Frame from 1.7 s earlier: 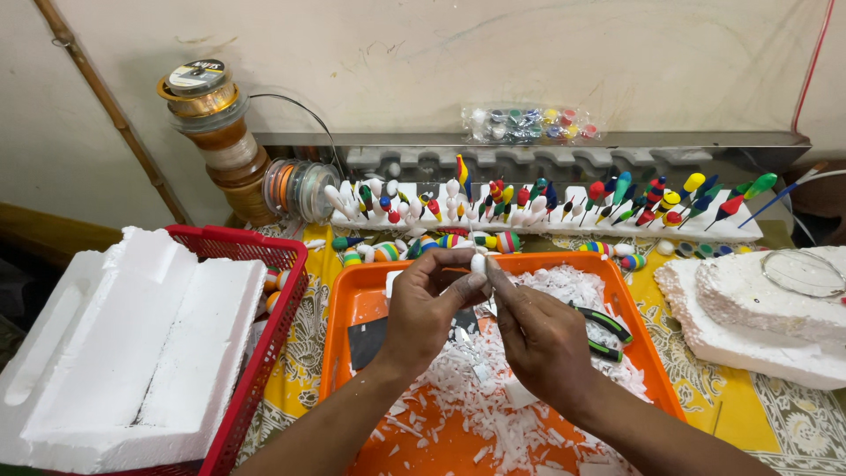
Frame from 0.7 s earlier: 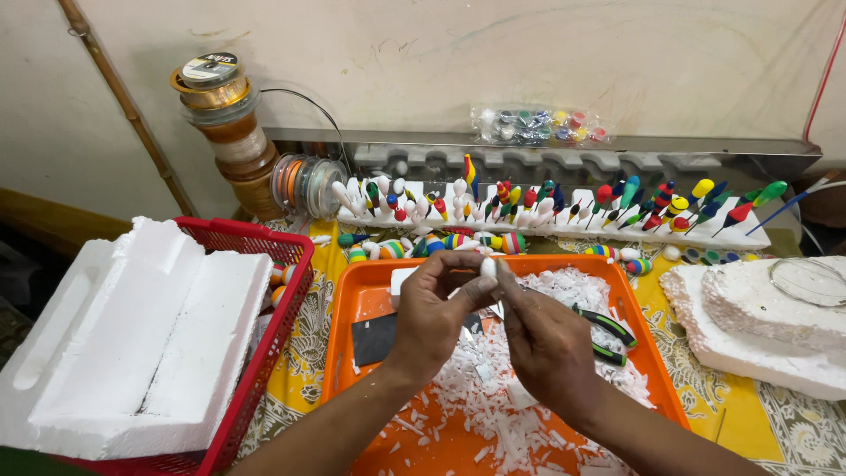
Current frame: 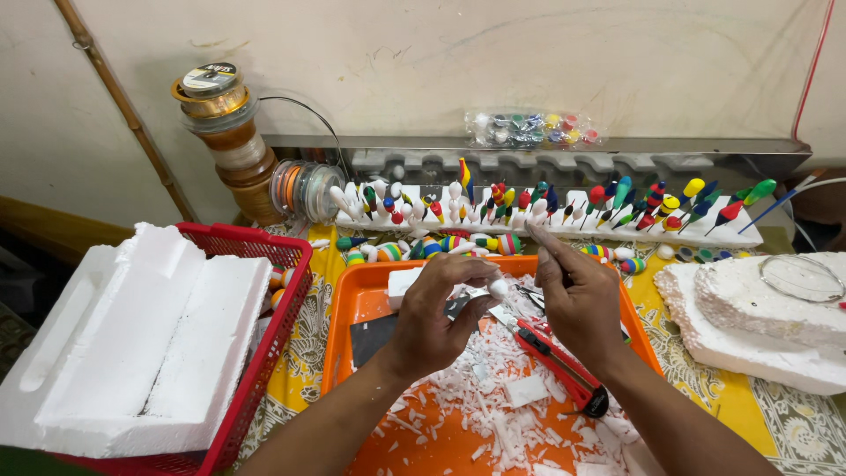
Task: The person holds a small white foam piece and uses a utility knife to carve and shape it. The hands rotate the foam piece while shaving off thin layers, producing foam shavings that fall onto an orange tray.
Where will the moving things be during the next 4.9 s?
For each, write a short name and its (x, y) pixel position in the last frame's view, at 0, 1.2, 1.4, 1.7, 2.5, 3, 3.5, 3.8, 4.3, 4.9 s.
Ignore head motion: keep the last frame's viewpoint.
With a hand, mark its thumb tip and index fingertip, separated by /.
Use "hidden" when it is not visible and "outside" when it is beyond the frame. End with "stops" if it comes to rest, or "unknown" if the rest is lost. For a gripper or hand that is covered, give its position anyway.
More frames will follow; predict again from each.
small piece of sandpaper: hidden (509, 277) (500, 285) (487, 294) (516, 291) (506, 309) stops
left hand: (498, 296)/(495, 269) (497, 292)/(491, 263) (501, 299)/(495, 267) (506, 303)/(503, 277) (508, 315)/(512, 286) (500, 308)/(506, 280) (509, 310)/(508, 286) (512, 310)/(508, 286) (501, 306)/(505, 279) (503, 310)/(500, 291)
right hand: (547, 252)/(533, 226) (522, 272)/(515, 251) (511, 286)/(510, 276) (506, 297)/(514, 293) (512, 299)/(526, 303) (506, 314)/(523, 315) (506, 307)/(521, 310) (503, 311)/(522, 317) (506, 319)/(528, 313) (501, 318)/(518, 320)

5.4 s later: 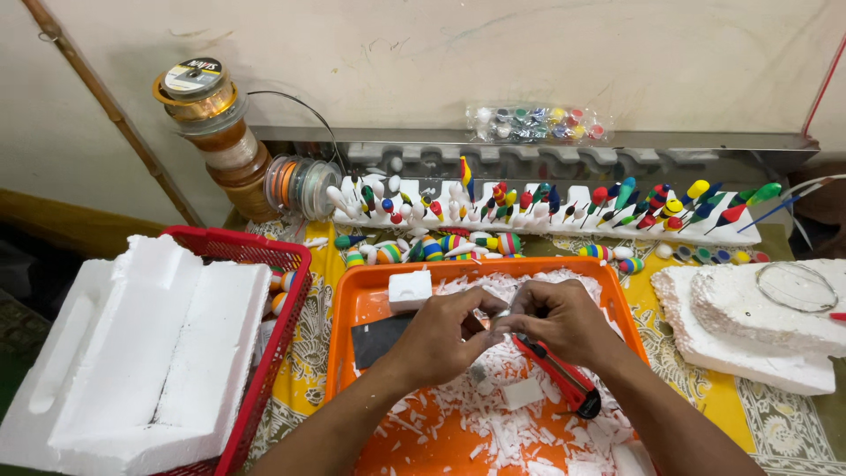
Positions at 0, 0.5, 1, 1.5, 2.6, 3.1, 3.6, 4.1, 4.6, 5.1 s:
small piece of sandpaper: (497, 323) (511, 305) (493, 323) (503, 328) (518, 294) (509, 311) (503, 323) (514, 312) (510, 318) (498, 321)
right hand: (499, 324)/(516, 325) (514, 303)/(531, 309) (497, 324)/(515, 325) (502, 335)/(518, 336) (519, 295)/(534, 302) (509, 315)/(515, 312) (506, 326)/(515, 322) (515, 314)/(534, 317) (499, 337)/(521, 336) (501, 324)/(526, 329)

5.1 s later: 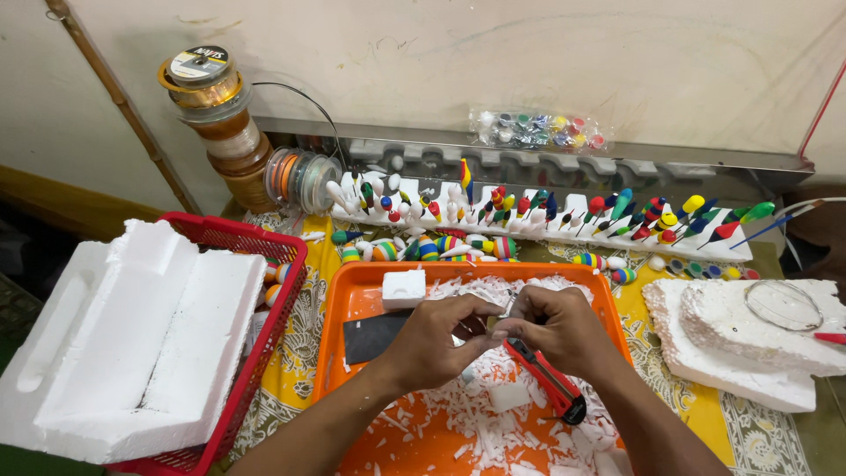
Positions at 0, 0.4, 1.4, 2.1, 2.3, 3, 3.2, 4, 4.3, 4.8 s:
small white oval foam float on a thin stem: (501, 321) (491, 313) (492, 324) (489, 309) (494, 309) (493, 315) stops
small piece of sandpaper: (492, 324) (504, 321) (514, 288) (522, 299) (501, 319) (504, 313) (505, 315) (510, 306) (510, 305) (506, 314)
left hand: (503, 340)/(502, 318) (498, 335)/(494, 303) (487, 324)/(504, 314) (489, 321)/(492, 294) (493, 325)/(497, 293) (495, 337)/(497, 305) (495, 340)/(496, 309) (494, 342)/(498, 310) (496, 345)/(501, 312) (493, 339)/(501, 304)
right hand: (495, 327)/(519, 333) (501, 323)/(518, 333) (512, 290)/(536, 306) (520, 300)/(533, 311) (501, 316)/(516, 326) (504, 316)/(525, 325) (502, 314)/(522, 323) (511, 307)/(531, 317) (511, 304)/(531, 313) (506, 316)/(527, 328)

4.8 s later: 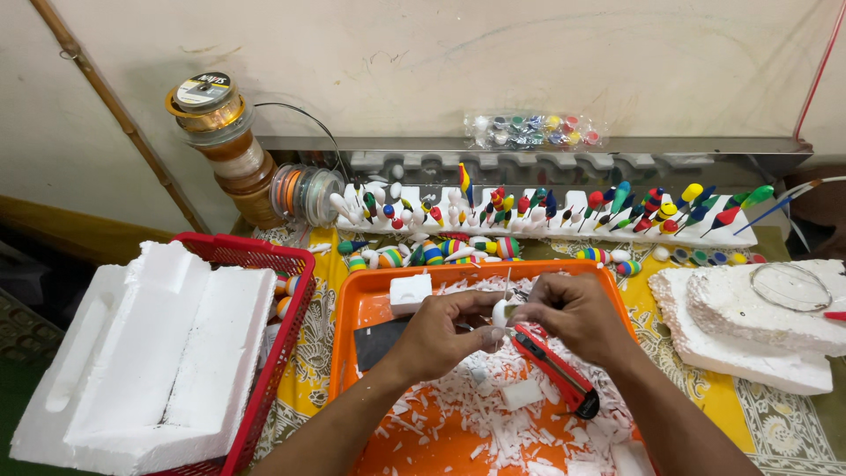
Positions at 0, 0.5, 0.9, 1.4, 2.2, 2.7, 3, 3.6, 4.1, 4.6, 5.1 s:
small piece of sandpaper: (510, 311) (494, 322) (505, 313) (515, 286) (517, 278) (499, 310) (493, 310) (510, 299) (516, 301) (521, 287) (516, 286)
left hand: (499, 336)/(505, 301) (499, 339)/(503, 307) (501, 332)/(502, 301) (495, 320)/(503, 318) (496, 321)/(500, 294) (497, 323)/(492, 285) (498, 321)/(498, 297) (493, 327)/(496, 299) (492, 324)/(499, 295) (493, 320)/(499, 298) (484, 312)/(499, 298)
right hand: (511, 312)/(533, 324) (502, 314)/(523, 321) (504, 310)/(523, 321) (517, 285)/(530, 296) (519, 278)/(516, 277) (498, 312)/(499, 310) (493, 317)/(507, 317) (509, 300)/(524, 308) (516, 304)/(529, 306) (517, 288)/(531, 293) (516, 288)/(517, 284)

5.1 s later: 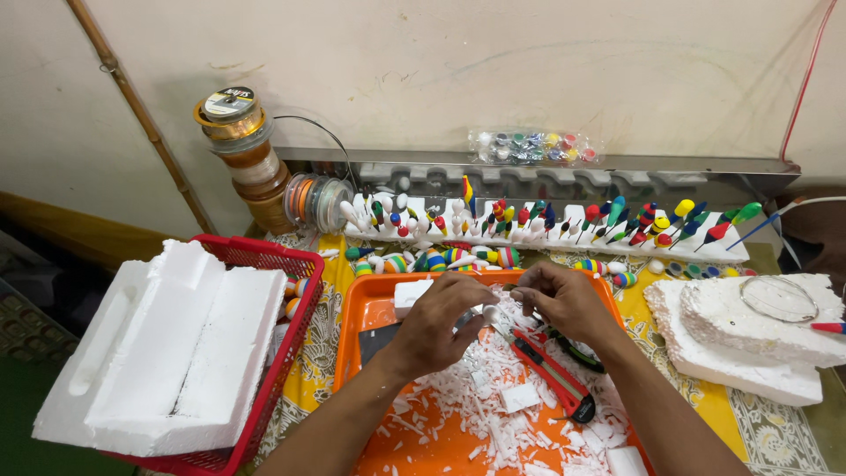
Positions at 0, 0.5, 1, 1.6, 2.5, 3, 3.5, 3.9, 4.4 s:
small white oval foam float on a thin stem: (489, 313) (490, 308) (493, 302) (496, 311) (505, 318) (502, 326) (505, 320) (499, 319) (496, 320)
small piece of sandpaper: (516, 292) (516, 294) (492, 310) (504, 306) (489, 325) (512, 314) (490, 329) (529, 288) (516, 288)
left hand: (484, 314)/(499, 300) (488, 312)/(496, 285) (504, 323)/(497, 293) (499, 329)/(500, 300) (504, 341)/(507, 313) (501, 343)/(506, 313) (504, 340)/(508, 315) (497, 321)/(505, 305) (487, 320)/(497, 300)
right hand: (516, 294)/(517, 291) (515, 294)/(515, 291) (497, 315)/(498, 308) (511, 309)/(526, 316) (501, 319)/(518, 325) (517, 312)/(536, 318) (499, 327)/(520, 328) (534, 289)/(546, 301) (519, 293)/(531, 301)

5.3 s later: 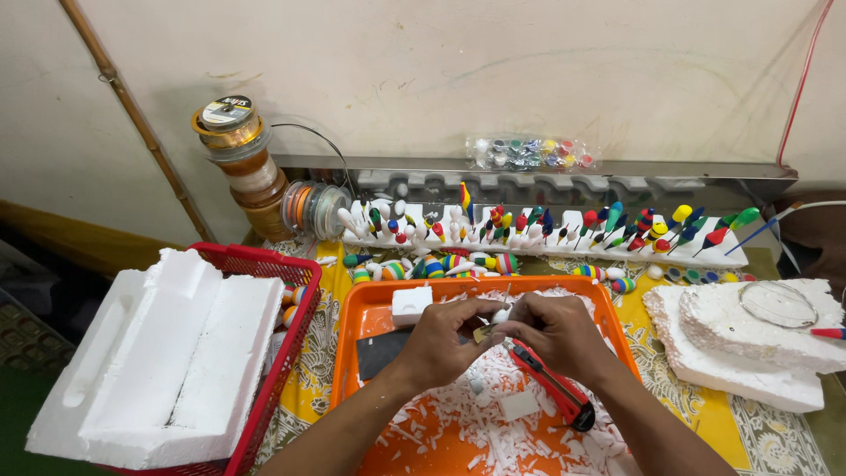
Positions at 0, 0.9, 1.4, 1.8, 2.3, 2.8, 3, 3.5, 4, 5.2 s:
small white oval foam float on a thin stem: (500, 317) (497, 326) (498, 322) (490, 320) (497, 334) (492, 319) (489, 313) (497, 321) (498, 319) (493, 324)
small piece of sandpaper: (482, 333) (510, 314) (489, 335) (521, 291) (516, 283) (519, 282) (511, 311) (498, 316) (479, 335) (511, 295)
left hand: (505, 334)/(503, 308) (500, 344)/(505, 314) (501, 343)/(504, 315) (495, 332)/(499, 291) (490, 331)/(500, 305) (496, 328)/(499, 300) (499, 326)/(496, 295) (505, 340)/(500, 310) (507, 334)/(501, 314) (488, 323)/(500, 291)
right hand: (495, 324)/(513, 328) (515, 312)/(530, 318) (500, 330)/(519, 334) (526, 294)/(537, 302) (523, 290)/(533, 296) (527, 288)/(532, 297) (516, 313)/(524, 319) (513, 315)/(526, 321) (496, 331)/(515, 336) (516, 295)/(530, 305)

